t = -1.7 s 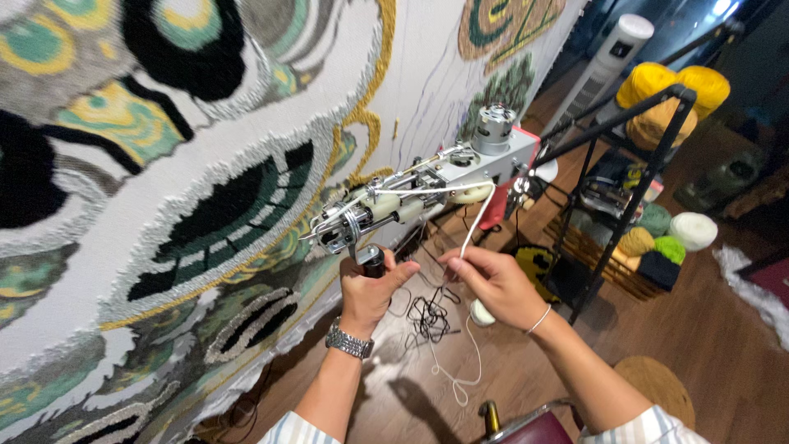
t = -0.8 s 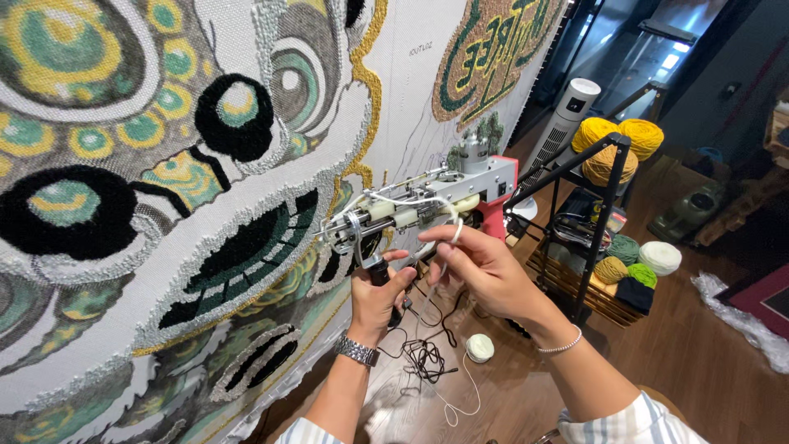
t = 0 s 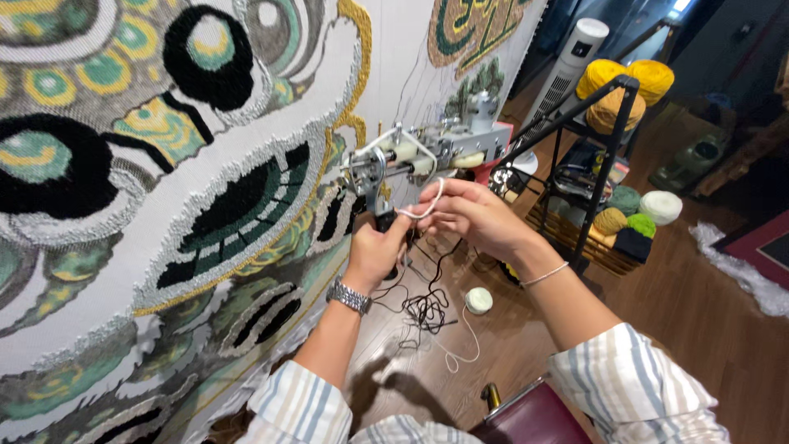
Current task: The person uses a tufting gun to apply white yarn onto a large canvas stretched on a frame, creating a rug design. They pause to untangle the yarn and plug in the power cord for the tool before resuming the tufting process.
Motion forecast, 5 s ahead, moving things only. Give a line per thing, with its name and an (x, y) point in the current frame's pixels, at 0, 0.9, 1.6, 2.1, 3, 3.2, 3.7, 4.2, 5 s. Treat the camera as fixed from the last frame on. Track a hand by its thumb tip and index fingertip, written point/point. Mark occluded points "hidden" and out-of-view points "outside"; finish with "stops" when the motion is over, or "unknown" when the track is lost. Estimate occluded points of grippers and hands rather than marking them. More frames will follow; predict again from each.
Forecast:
silver and red tufting gun: (432, 153) (291, 104) (181, 151) (291, 140) (359, 204) (358, 223) (367, 284) (358, 265) (377, 254)
white yarn strand: (419, 215) (388, 260) (471, 267) (397, 306) (570, 152) (579, 216) (542, 127) (368, 296) (357, 318)
left hand: (410, 213)/(408, 238) (272, 203)/(272, 203) (172, 249)/(174, 267) (252, 250)/(253, 258) (319, 270)/(322, 260) (321, 279)/(309, 301) (307, 341)/(296, 352) (299, 337)/(287, 365) (336, 294)/(329, 303)
right hand: (444, 203)/(431, 202) (445, 297)/(448, 299) (635, 248)/(630, 267) (471, 248)/(478, 260) (665, 151)/(655, 173) (681, 134)/(664, 160) (673, 14)/(653, 29) (461, 233)/(452, 221) (452, 300)/(435, 278)

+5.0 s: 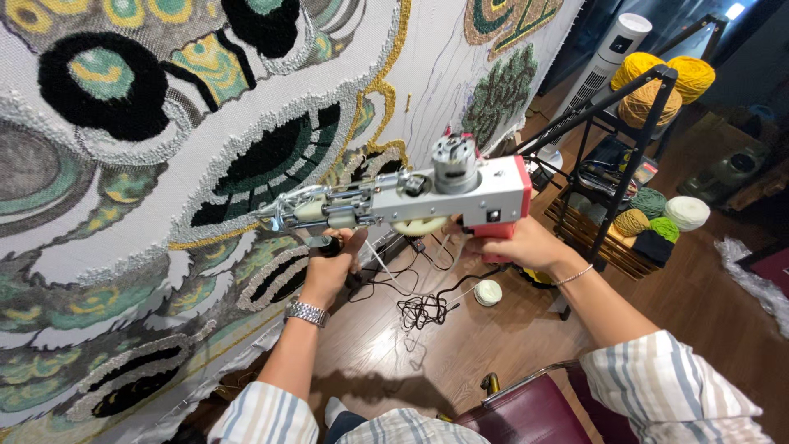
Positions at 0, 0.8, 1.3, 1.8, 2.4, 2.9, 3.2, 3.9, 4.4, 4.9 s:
silver and red tufting gun: (407, 201) (399, 187) (253, 279) outside (85, 432) outside outside (75, 257) (152, 229) (257, 204)
white yarn strand: (380, 261) (393, 255) (395, 233) (270, 185) (292, 347) outside (221, 420) (261, 354) (297, 382) (378, 317)
black tufting gun power cord: (423, 310) (423, 310) (423, 310) (423, 310) (423, 310) (377, 352) (412, 334) (456, 265) (507, 259) (505, 286)
left hand: (363, 237)/(355, 245) (342, 200)/(343, 212) (237, 238)/(248, 242) (126, 362)/(141, 373) (86, 391)/(97, 419) (22, 364)/(33, 388) outside (62, 301)/(64, 345) (134, 264)/(138, 287) (215, 235)/(215, 262)
right hand: (474, 248)/(460, 228) (506, 240)/(473, 212) (441, 217)/(428, 193) (362, 142)/(367, 132) (372, 375)/(351, 342) (464, 346)/(464, 341) (491, 292)/(492, 288) (575, 128)/(567, 139) (591, 101)/(579, 127) (518, 202)/(526, 228)

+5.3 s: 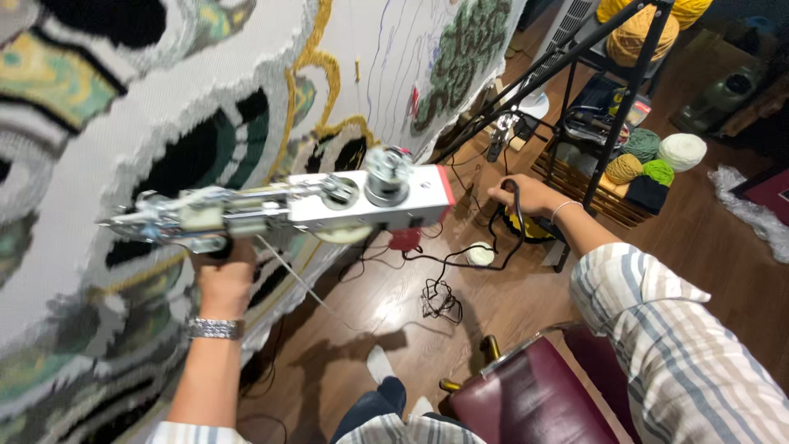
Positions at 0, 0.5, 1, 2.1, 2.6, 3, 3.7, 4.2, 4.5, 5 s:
silver and red tufting gun: (308, 206) (377, 141) (400, 145) (367, 266) (370, 295) (371, 283) (394, 284) (397, 289) stops
white yarn strand: (314, 296) (355, 239) hidden (412, 290) stops
black tufting gun power cord: (475, 261) (474, 249) (494, 262) (423, 298) (423, 298) (423, 298) (431, 320) stops
left hand: (246, 223)/(235, 213) (320, 154)/(317, 146) (339, 161)/(333, 150) (337, 289)/(329, 282) (343, 316)/(338, 315) (351, 301)/(346, 299) (376, 299)/(374, 296) (379, 308)/(376, 302) (381, 307)/(378, 303) (386, 315)/(381, 308)
right hand: (487, 190)/(496, 199) (493, 175)/(497, 181) (500, 196)/(505, 196) (442, 325)/(438, 321) (436, 297)/(438, 295) (406, 333)/(407, 326) (439, 347)/(443, 346) (442, 319)/(445, 319) (435, 318)/(434, 310) (434, 330)/(444, 321)

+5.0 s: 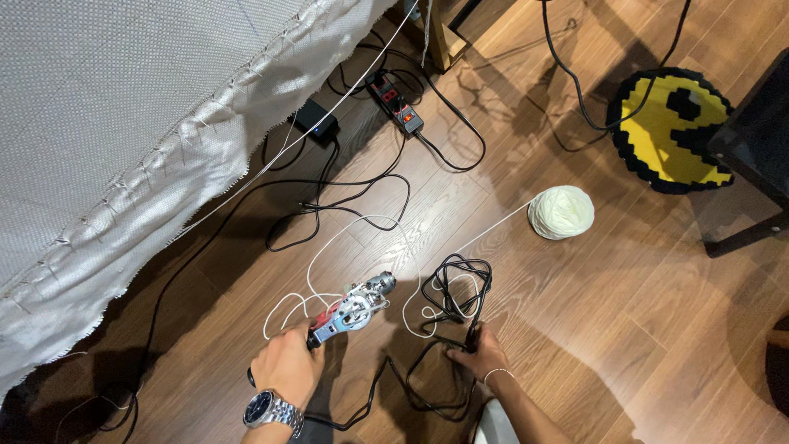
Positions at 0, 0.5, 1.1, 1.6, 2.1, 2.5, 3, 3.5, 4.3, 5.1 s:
silver and red tufting gun: (349, 311) (353, 314) (329, 342) stops
white yarn strand: (409, 271) (409, 271) (419, 340) (427, 328) (447, 356) (436, 355) (458, 383) (465, 329) (458, 403) outside
black tufting gun power cord: (450, 323) (464, 337) (525, 385) (589, 436) outside outside outside outside outside outside
left hand: (320, 344)/(313, 320) (319, 365)/(294, 320) (472, 391)/(462, 357) (397, 285)/(410, 295) (460, 376)/(457, 395) (480, 416)/(488, 427) (485, 439)/outside (416, 412)/(393, 433) outside (373, 369)/(369, 351)
right hand: (453, 352)/(477, 330) (482, 373)/(484, 370) outside (593, 438)/outside outside outside (488, 398)/(478, 360) (516, 273)/(502, 280) (473, 318)/(465, 292) outside

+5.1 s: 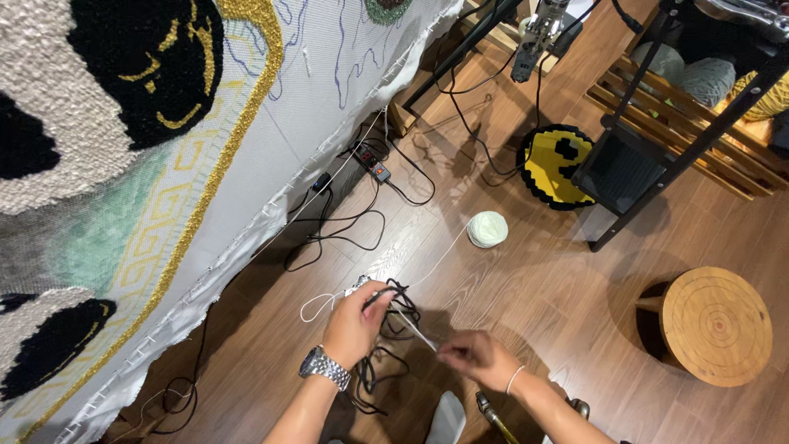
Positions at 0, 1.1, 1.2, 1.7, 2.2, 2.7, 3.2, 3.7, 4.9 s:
white yarn strand: (417, 331) (451, 313) (451, 313) (451, 313) (451, 313) (451, 313) (465, 287) (479, 301) (411, 321)
black tufting gun power cord: (388, 314) (439, 385) (452, 396) (475, 352) (506, 329) (519, 306) (509, 315) (529, 292) (548, 282)
left hand: (388, 300)/(385, 296) (422, 393)/(438, 386) (442, 403)/(456, 400) (368, 397)/(384, 390) (389, 405)/(402, 403) (419, 432)/(423, 422) (463, 337)/(475, 317) (469, 306)/(471, 307) (394, 291)/(382, 286)
right hand: (444, 357)/(443, 354) (435, 316)/(437, 342) (428, 336)/(423, 355) (548, 314)/(553, 316) (592, 293)/(585, 291) (561, 291)/(540, 281) (543, 306)/(522, 298) (565, 296)/(542, 288) (648, 300)/(624, 297)

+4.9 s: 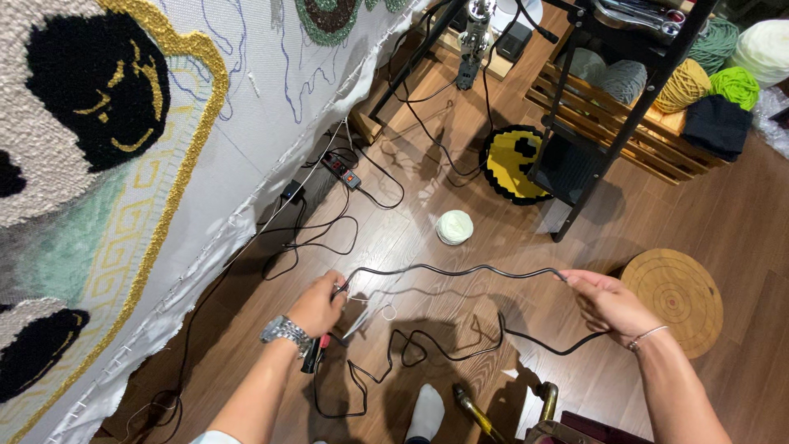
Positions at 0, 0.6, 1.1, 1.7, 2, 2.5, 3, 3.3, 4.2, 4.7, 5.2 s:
white yarn strand: (367, 317) (407, 316) stops
black tufting gun power cord: (475, 269) (473, 274) (485, 273) (529, 286) (551, 293) (549, 273) (499, 224) (556, 234) (414, 227) (394, 239) (386, 240)
thin black power adapter cable: (313, 243) (313, 243) (313, 243) (313, 243) (313, 243) (313, 243) (313, 243) (313, 243) (313, 243) (322, 241) (334, 226)
left hand: (346, 290)/(337, 286) (337, 282)/(346, 281) (358, 269)/(366, 263) (387, 278)/(392, 275) (422, 254)/(426, 250) (493, 240)/(507, 232) (566, 259)/(596, 251) (397, 194)/(404, 180) (300, 232)/(295, 223) (287, 247)/(277, 256) (314, 217)/(314, 215)
right hand: (572, 279)/(554, 279) (577, 277)/(563, 276) (587, 279)/(577, 280) (682, 288)/(723, 293) (694, 319)/(732, 331) (678, 287)/(701, 285) (540, 215)/(529, 225) (666, 174)/(665, 176) (427, 174)/(428, 174) (388, 197)/(387, 198) (382, 199)/(381, 196)

